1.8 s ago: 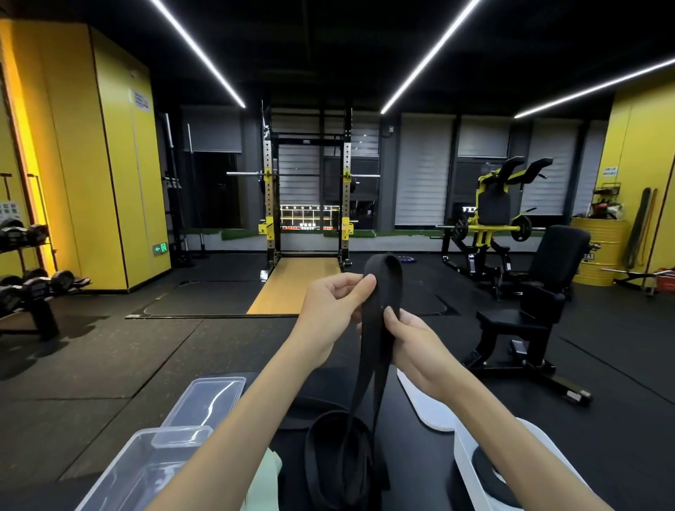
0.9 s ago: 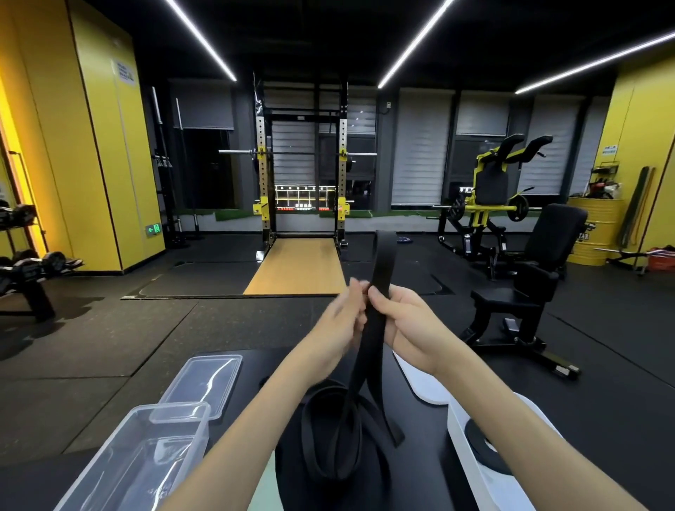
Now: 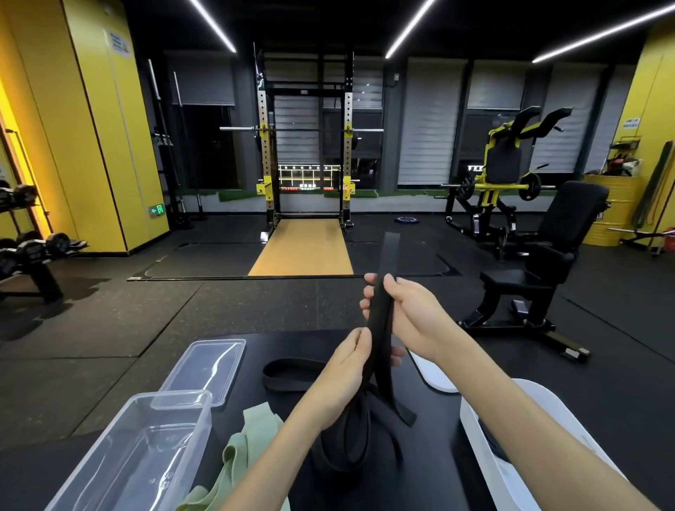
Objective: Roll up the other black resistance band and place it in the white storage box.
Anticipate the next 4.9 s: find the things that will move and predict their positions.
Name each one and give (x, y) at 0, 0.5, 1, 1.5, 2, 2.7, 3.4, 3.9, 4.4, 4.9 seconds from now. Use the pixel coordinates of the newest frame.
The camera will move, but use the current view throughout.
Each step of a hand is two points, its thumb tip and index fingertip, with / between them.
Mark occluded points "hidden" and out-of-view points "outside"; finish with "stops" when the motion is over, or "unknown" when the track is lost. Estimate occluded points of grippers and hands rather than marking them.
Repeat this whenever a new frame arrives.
black resistance band: (378, 363) (393, 325) (389, 350) (376, 388) (358, 380) (345, 389) (345, 397) (349, 391) (352, 382) (355, 386)
left hand: (367, 325)/(390, 342) (384, 287)/(397, 305) (385, 339)/(401, 354) (377, 356)/(385, 370) (352, 352)/(366, 369) (340, 337)/(359, 342) (346, 353)/(352, 363) (349, 333)/(352, 341) (344, 345)/(350, 348) (348, 346)/(357, 352)
right hand: (382, 275)/(361, 280) (389, 219)/(373, 219) (373, 240)/(359, 243) (357, 314)/(360, 312) (345, 333)/(334, 337) (336, 333)/(332, 345) (339, 329)/(332, 333) (348, 330)/(342, 337) (363, 355)/(358, 358) (354, 361)/(356, 351)

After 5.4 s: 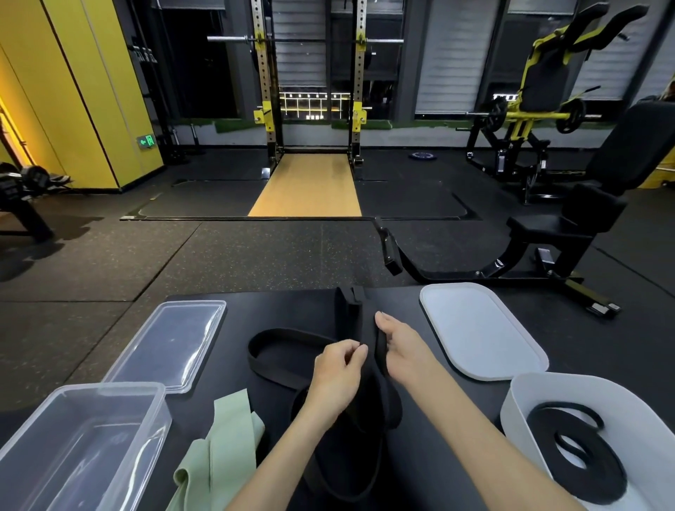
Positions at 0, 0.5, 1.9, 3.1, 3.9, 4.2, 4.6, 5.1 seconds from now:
black resistance band: (365, 390) (372, 381) (378, 409) (404, 420) (378, 428) (381, 433) (385, 445) (393, 458)
left hand: (363, 344)/(360, 366) (373, 322)/(376, 345) (368, 282)/(371, 295) (376, 298)/(383, 298) (376, 318)/(378, 324) (381, 326)/(361, 314) (378, 371)/(408, 388) (398, 384)/(424, 407)
right hand: (373, 317)/(364, 312) (375, 315)/(368, 305) (385, 319)/(355, 340) (384, 339)/(370, 352) (388, 345)/(376, 352) (372, 377)/(372, 377) (374, 349)/(392, 360) (380, 357)/(399, 381)

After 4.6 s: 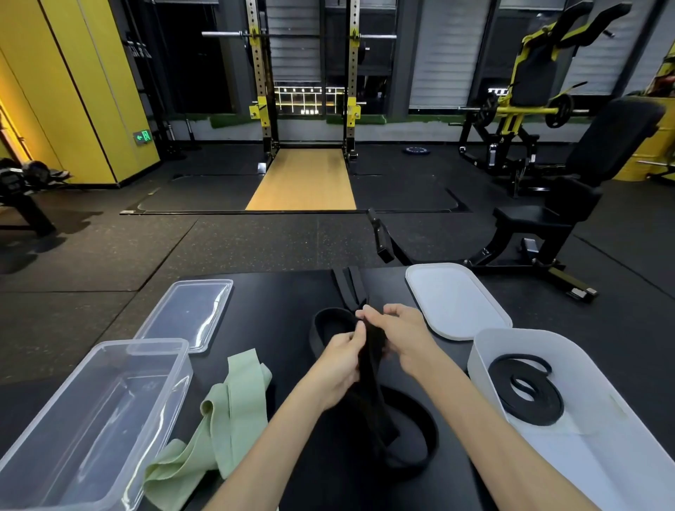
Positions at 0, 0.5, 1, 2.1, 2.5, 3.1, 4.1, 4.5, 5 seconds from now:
black resistance band: (370, 379) (375, 386) (374, 380) (385, 357) (373, 352) (383, 338) (383, 331) (370, 324) (373, 351)
left hand: (364, 322)/(389, 337) (380, 330)/(400, 347) (366, 309)/(386, 315) (377, 272)/(399, 293) (368, 282)/(386, 287) (382, 272)/(382, 278) (388, 235)/(402, 246) (365, 235)/(387, 239) (371, 254)/(387, 259)
right hand: (362, 307)/(376, 315) (366, 311)/(381, 328) (377, 356)/(361, 368) (369, 328)/(368, 339) (371, 346)/(350, 328) (383, 353)/(369, 365) (381, 293)/(391, 295) (359, 344)/(376, 337) (358, 321)/(382, 320)

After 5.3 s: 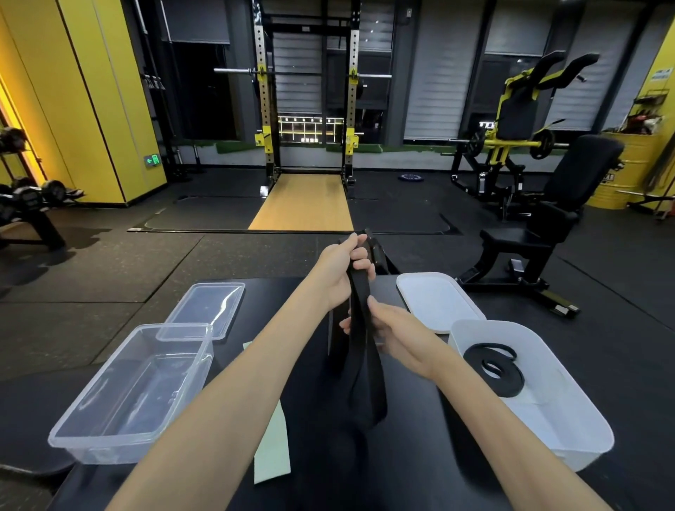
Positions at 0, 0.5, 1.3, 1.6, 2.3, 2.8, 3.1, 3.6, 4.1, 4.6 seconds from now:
black resistance band: (360, 316) (364, 327) (355, 297) (348, 298) (365, 263) (341, 256) (351, 233) (343, 281) (353, 315) (355, 336)
left hand: (356, 237)/(368, 241) (371, 261)/(379, 275) (337, 314)/(367, 367) (332, 367)/(360, 449) (355, 271)/(358, 271) (358, 182)/(364, 187) (359, 147)/(361, 158) (346, 253)/(345, 256) (347, 297)/(355, 314) (355, 321)/(365, 335)
right hand: (365, 300)/(346, 316) (359, 305)/(351, 307) (361, 294)/(356, 301) (358, 288)/(351, 294) (367, 284)/(359, 289) (344, 301)/(338, 303) (346, 267)/(340, 274) (346, 278)/(340, 285) (350, 308)/(341, 318) (347, 343)/(341, 345)

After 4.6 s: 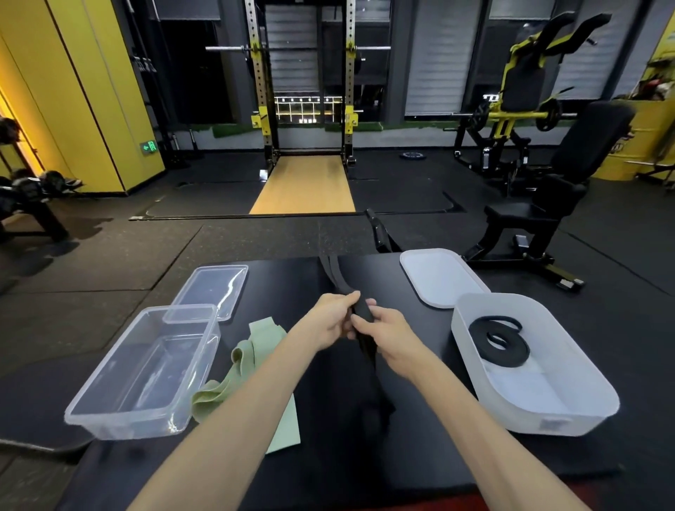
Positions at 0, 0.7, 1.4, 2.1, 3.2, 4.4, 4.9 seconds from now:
black resistance band: (360, 311) (358, 341) (353, 352) (356, 348) (343, 367) (316, 370) (316, 365)
left hand: (359, 297)/(370, 310) (364, 341)/(369, 346) (356, 349)/(362, 350) (356, 340)/(365, 337) (373, 412)/(389, 408) (375, 427)/(376, 415) (376, 422)/(378, 415)
right hand: (351, 318)/(346, 320) (353, 360)/(345, 367) (370, 409)/(359, 418) (385, 418)/(378, 404) (399, 452)/(392, 442) (387, 433)/(388, 424) (394, 425)/(387, 422)

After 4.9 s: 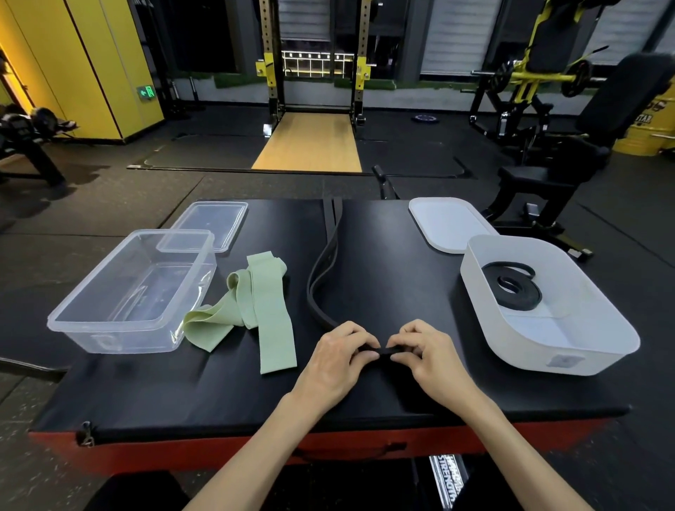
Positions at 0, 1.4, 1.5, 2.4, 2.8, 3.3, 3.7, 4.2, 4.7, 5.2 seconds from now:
black resistance band: (315, 293) (323, 292) (321, 292) (327, 292) (329, 287) (328, 289) (325, 283) (332, 288) (336, 293) (337, 296)
left hand: (376, 351)/(379, 344) (387, 330)/(382, 324) (388, 331)/(383, 325) (392, 324)/(396, 319) (393, 348)/(386, 315) (388, 342)/(387, 328) (367, 321)/(363, 316) (375, 322)/(361, 332) (398, 342)/(371, 349) (387, 354)/(370, 352)
right hand: (394, 356)/(387, 351) (394, 344)/(395, 334) (400, 351)/(393, 338) (391, 345)/(398, 333) (390, 333)/(401, 329) (393, 345)/(399, 331) (384, 334)/(387, 320) (385, 320)/(392, 314) (391, 324)/(398, 318) (390, 323)/(399, 324)

